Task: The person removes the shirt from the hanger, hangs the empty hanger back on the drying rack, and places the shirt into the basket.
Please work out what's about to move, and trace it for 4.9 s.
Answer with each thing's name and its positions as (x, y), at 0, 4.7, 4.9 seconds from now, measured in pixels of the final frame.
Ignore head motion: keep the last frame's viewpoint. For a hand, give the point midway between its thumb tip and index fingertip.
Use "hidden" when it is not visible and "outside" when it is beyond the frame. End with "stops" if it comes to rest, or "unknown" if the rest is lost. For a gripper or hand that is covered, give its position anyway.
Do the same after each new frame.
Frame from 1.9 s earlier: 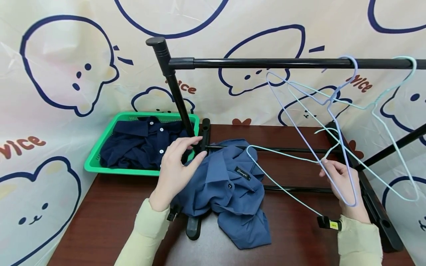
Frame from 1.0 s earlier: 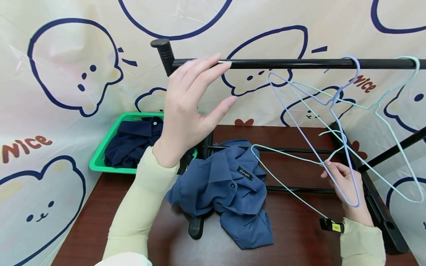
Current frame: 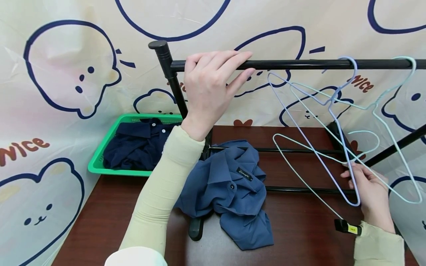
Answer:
mint green wire hanger: (325, 168) (392, 128) (392, 128)
right hand: (343, 164) (342, 165) (293, 173)

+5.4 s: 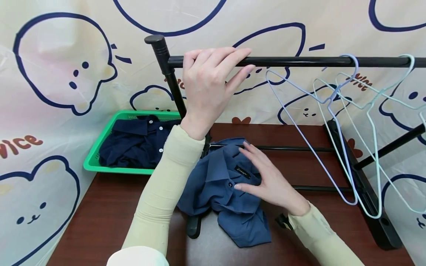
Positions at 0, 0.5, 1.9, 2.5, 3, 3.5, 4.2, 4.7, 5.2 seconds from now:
blue collared shirt: (225, 188) (225, 188) (223, 186) (225, 172) (227, 176) (226, 174) (167, 153) (133, 120) (150, 137)
left hand: (247, 57) (247, 61) (220, 187) (211, 171) (213, 182) (204, 175) (144, 139) (110, 112) (128, 138)
right hand: (235, 168) (229, 180) (232, 172) (236, 159) (227, 181) (222, 172) (173, 146) (143, 120) (154, 139)

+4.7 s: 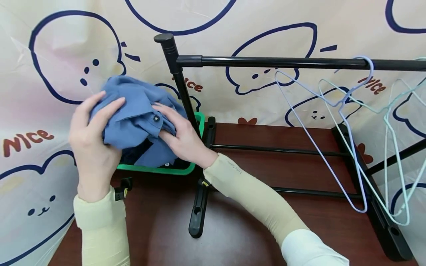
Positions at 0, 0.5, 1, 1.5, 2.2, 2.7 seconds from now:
blue collared shirt: (140, 118) (157, 136) (152, 141) (156, 136) stops
left hand: (118, 110) (134, 136) (143, 132) (147, 140) (149, 144) (149, 143)
right hand: (150, 118) (160, 137) (155, 140) (160, 138) unknown

